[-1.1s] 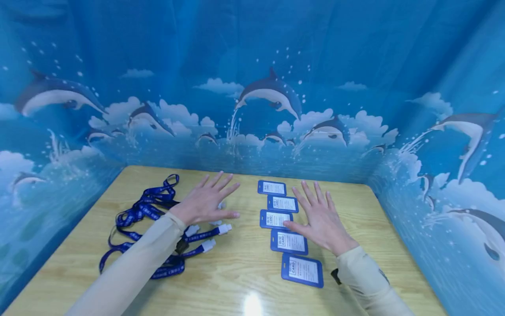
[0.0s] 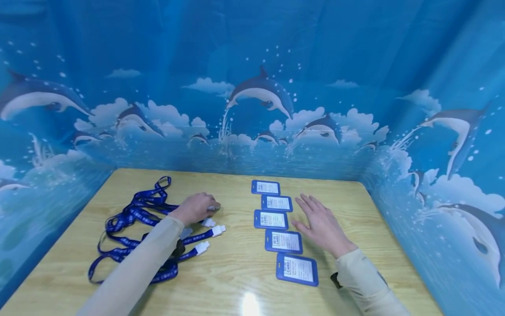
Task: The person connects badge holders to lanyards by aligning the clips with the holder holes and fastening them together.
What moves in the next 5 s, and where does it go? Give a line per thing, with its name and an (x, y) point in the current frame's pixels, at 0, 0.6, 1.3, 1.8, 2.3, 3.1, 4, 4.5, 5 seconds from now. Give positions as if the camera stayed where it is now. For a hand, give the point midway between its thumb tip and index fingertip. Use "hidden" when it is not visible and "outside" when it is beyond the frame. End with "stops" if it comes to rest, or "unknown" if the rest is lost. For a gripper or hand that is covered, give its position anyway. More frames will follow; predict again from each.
left hand: (216, 212) (214, 205) (216, 188) (214, 187) (215, 187) (219, 187) (224, 191) stops
right hand: (294, 210) (293, 207) (272, 193) (272, 195) stops

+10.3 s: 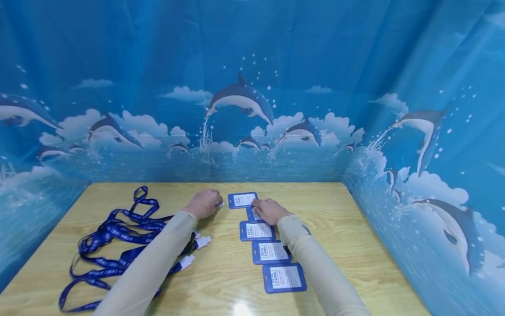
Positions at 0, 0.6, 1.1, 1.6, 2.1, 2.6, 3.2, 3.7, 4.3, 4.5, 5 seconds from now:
blue lanyard with white clip: (141, 219) (143, 218) (144, 218) (146, 218) (148, 217) (150, 216) (154, 214) (150, 217) (141, 233) stops
left hand: (220, 206) (222, 207) (223, 206) (224, 207) (224, 207) (225, 206) (226, 205) (228, 206) (222, 186) (214, 188) (196, 223)
right hand: (251, 206) (251, 206) (250, 206) (250, 207) (250, 207) (249, 208) (250, 206) (249, 206) (260, 204) (266, 207) (274, 210)

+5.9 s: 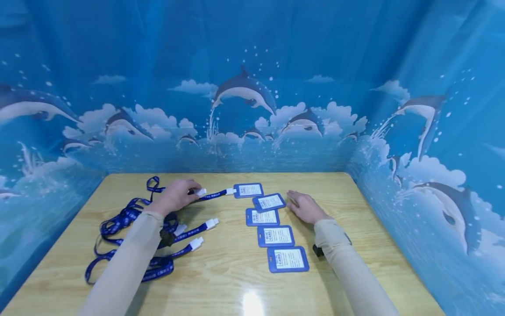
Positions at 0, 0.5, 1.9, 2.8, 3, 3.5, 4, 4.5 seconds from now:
left hand: (200, 194) (199, 189) (206, 186) (213, 192) (215, 193) (218, 196) (221, 197) (222, 199)
right hand: (286, 198) (275, 203) (273, 205) (271, 200) stops

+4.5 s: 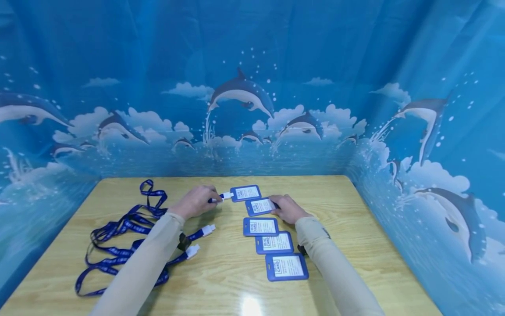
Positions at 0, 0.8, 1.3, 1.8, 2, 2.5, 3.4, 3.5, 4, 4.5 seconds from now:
blue lanyard with white clip: (135, 222) (137, 222) (138, 220) (140, 220) (141, 220) (141, 220) (143, 220) stops
left hand: (219, 205) (223, 208) (224, 209) (226, 209) (226, 209) (227, 208) (229, 209) stops

